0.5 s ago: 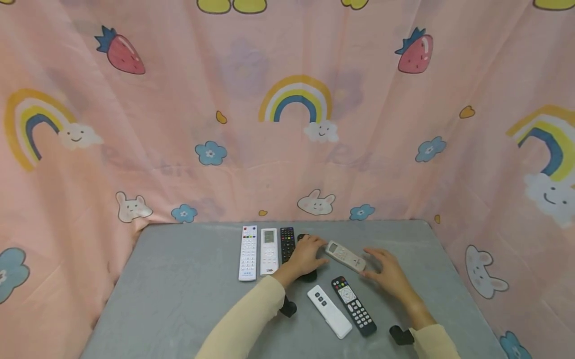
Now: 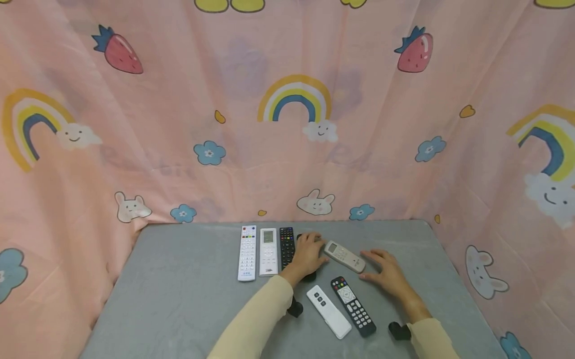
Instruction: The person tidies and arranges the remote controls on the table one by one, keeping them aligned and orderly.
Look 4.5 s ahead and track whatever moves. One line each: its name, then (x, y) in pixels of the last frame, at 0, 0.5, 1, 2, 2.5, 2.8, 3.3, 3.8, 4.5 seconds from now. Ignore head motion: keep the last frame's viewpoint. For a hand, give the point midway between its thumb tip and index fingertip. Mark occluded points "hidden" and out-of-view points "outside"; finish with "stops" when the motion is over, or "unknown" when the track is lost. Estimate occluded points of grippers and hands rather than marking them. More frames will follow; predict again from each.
small beige remote with display: (345, 256) (344, 256) (345, 256) (335, 253) (330, 253) (328, 253) (325, 255) stops
left hand: (335, 249) (336, 251) (336, 250) (331, 238) (328, 237) stops
right hand: (368, 262) (367, 264) (368, 264) (351, 266) (345, 268) (344, 267) (340, 270) stops

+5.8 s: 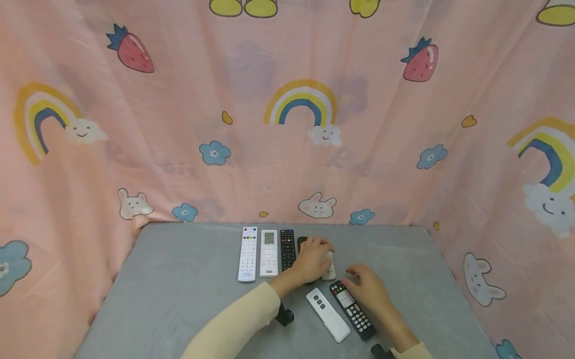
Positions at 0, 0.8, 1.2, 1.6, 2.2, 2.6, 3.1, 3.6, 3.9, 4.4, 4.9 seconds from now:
black remote with white buttons: (352, 310) (352, 310) (353, 310) (352, 310) (352, 309) (352, 305) (350, 296) (349, 281) (349, 272) (347, 264) (346, 263)
left hand: (340, 254) (341, 288) (342, 288) (343, 289) (343, 287) (345, 284) (347, 275) (349, 262) (349, 255) stops
right hand: (352, 274) (370, 319) (371, 326) (372, 326) (371, 326) (369, 324) (365, 314) (363, 299) (361, 289) (358, 280) (357, 278)

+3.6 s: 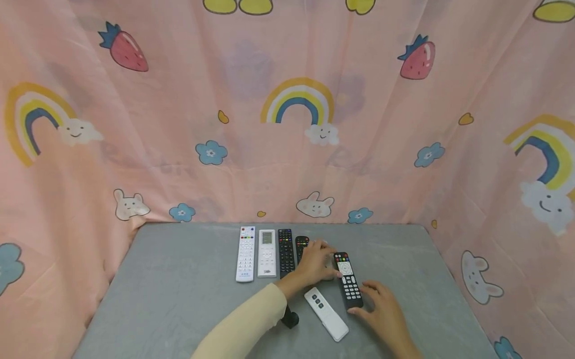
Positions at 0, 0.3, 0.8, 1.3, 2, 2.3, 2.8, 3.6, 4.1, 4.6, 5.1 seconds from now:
black remote with white buttons: (348, 280) (348, 270) (346, 262) stops
left hand: (347, 261) (347, 254) (346, 251) (346, 250) (345, 250) (344, 249) (339, 243) (317, 291) (315, 298) stops
right hand: (361, 298) (360, 288) (356, 279) (355, 277) (354, 276) (355, 276) (360, 277) (348, 322) (347, 326) stops

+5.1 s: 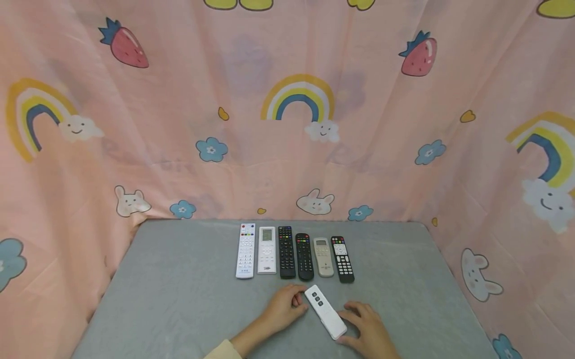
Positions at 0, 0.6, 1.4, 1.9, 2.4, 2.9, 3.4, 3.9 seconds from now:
white remote with three dark buttons: (325, 311) (329, 308) (344, 294) (354, 279) (360, 266) (362, 259) stops
left hand: (316, 296) (324, 295) (342, 278) (354, 264) (360, 251) stops
right hand: (344, 325) (346, 324) (357, 311) (366, 296) (372, 280) (373, 272) stops

